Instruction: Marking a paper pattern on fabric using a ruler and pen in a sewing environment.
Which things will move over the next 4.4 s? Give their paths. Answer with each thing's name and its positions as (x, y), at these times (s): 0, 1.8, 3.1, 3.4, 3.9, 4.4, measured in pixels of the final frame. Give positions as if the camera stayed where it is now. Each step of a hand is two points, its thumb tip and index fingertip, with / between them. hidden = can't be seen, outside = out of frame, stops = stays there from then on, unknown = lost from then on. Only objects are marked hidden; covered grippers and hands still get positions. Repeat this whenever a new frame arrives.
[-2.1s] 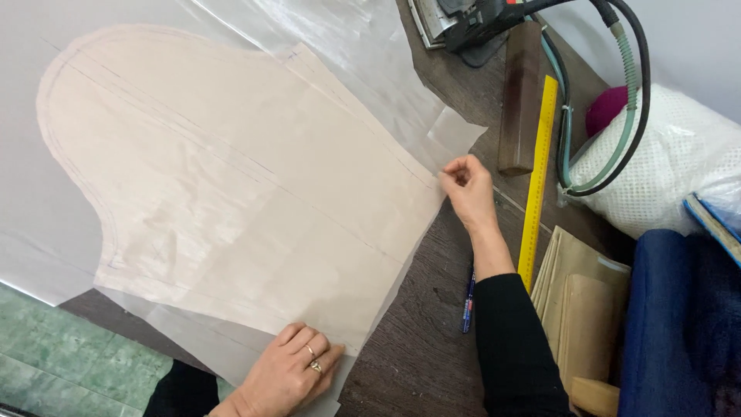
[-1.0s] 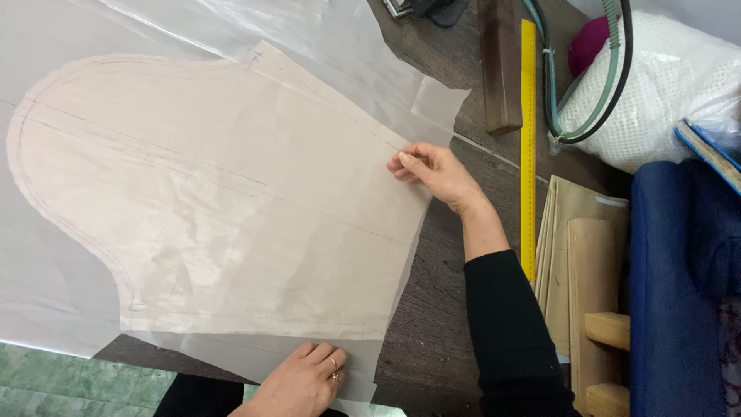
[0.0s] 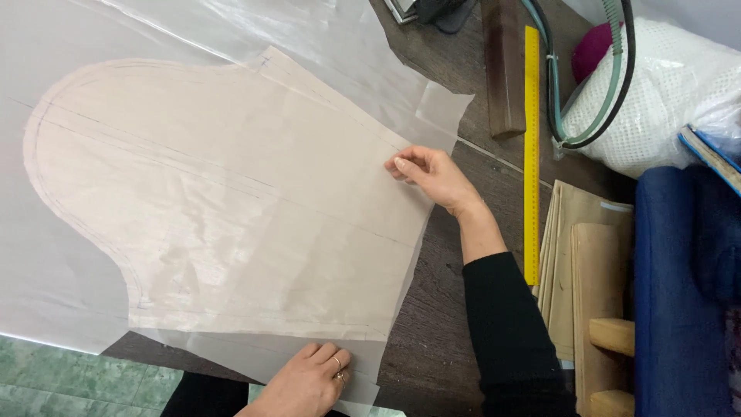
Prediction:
yellow ruler: (531, 156) (531, 156) (529, 145) (544, 150) (516, 154) (223, 305)
left hand: (349, 375)/(332, 383) outside unknown
right hand: (397, 162)/(388, 165) (416, 245)/(430, 226) (521, 221)/(536, 204) (542, 226)/(549, 223) (510, 249)/(521, 246) (349, 335)/(352, 306)

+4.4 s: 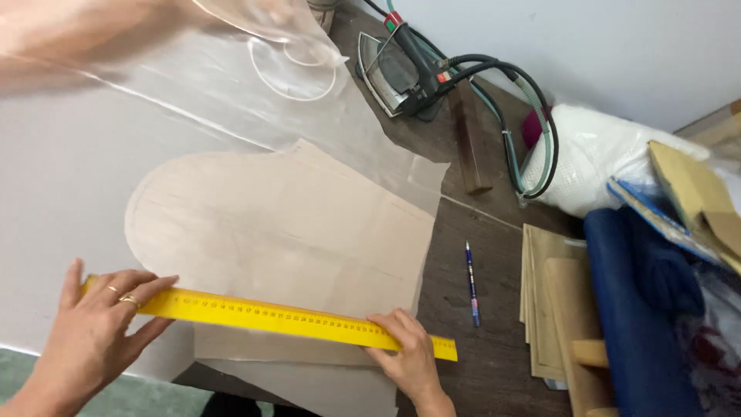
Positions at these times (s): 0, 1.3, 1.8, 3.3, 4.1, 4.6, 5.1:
yellow ruler: (272, 319) (495, 299) stops
sheer pale pink fabric: (208, 174) (208, 174) (208, 174) (208, 174) (232, 194) stops
left hand: (164, 318)/(168, 276) (244, 188)/(246, 179) (260, 151)/(265, 151) (318, 195)/(321, 189) (365, 411)/(378, 394) unknown
right hand: (366, 342)/(368, 317) (464, 357)/(481, 364) (470, 343)/(491, 345) (463, 236)/(456, 228) (445, 210)/(446, 205) (431, 203)/(443, 207) (430, 202)/(446, 210)

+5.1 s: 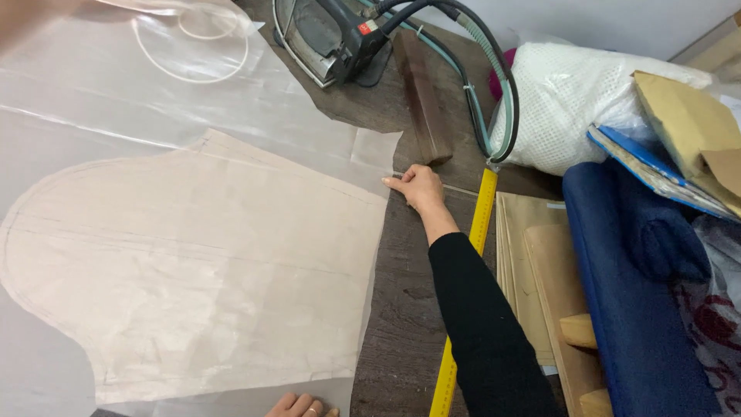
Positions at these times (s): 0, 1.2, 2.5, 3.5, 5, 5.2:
sheer pale pink fabric: (156, 197) (159, 201) (172, 227) (165, 194) (161, 203) (160, 203)
right hand: (384, 178)/(404, 184) (388, 171)/(403, 174) (383, 174)/(389, 171) stops

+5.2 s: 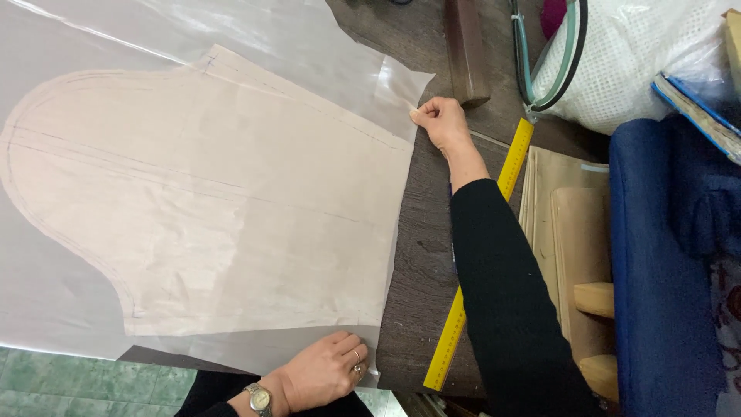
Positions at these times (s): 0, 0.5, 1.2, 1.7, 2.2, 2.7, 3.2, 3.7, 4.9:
sheer pale pink fabric: (162, 139) (159, 126) (156, 129) (10, 106) (10, 106) (10, 106) (10, 106) (10, 106) (133, 125)
right hand: (411, 113)/(420, 120) (412, 117)/(417, 118) (411, 115)/(422, 113) (466, 148)/(464, 148) (391, 326)/(388, 314) (348, 355)/(387, 335) (355, 342)/(393, 329) (350, 340)/(389, 324) (398, 243)/(401, 239)

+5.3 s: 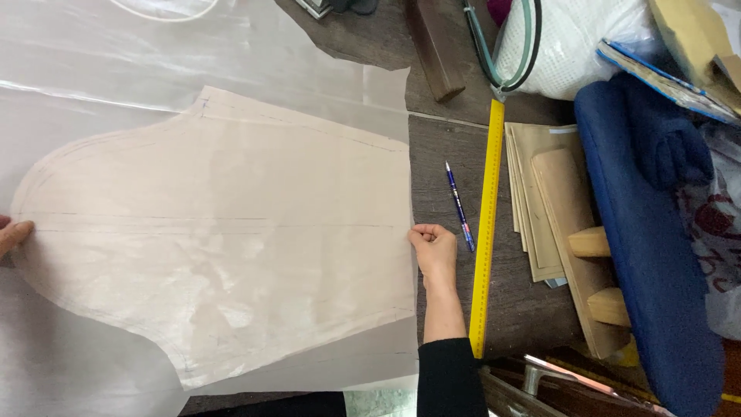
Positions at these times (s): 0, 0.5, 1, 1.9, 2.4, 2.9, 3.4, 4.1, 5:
right hand: (411, 235)/(414, 231) (412, 233)/(415, 230) (414, 235)/(421, 229) (419, 232)/(426, 231) (419, 233)/(426, 230) (428, 236)/(429, 232) (425, 238)/(429, 233) (418, 231)/(431, 230) (414, 233)/(427, 230)

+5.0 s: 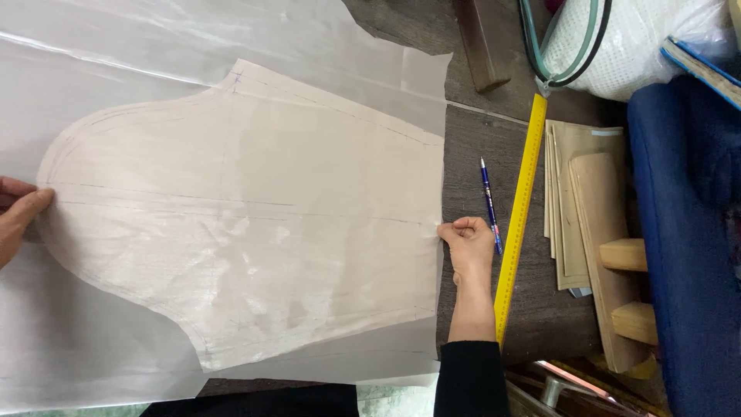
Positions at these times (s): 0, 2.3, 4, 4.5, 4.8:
sheer pale pink fabric: (188, 156) (79, 162) (204, 143) stops
right hand: (440, 227)/(455, 226) (452, 224)/(471, 227) (436, 227)/(448, 231) (463, 228)/(472, 228) (463, 240)/(461, 230)

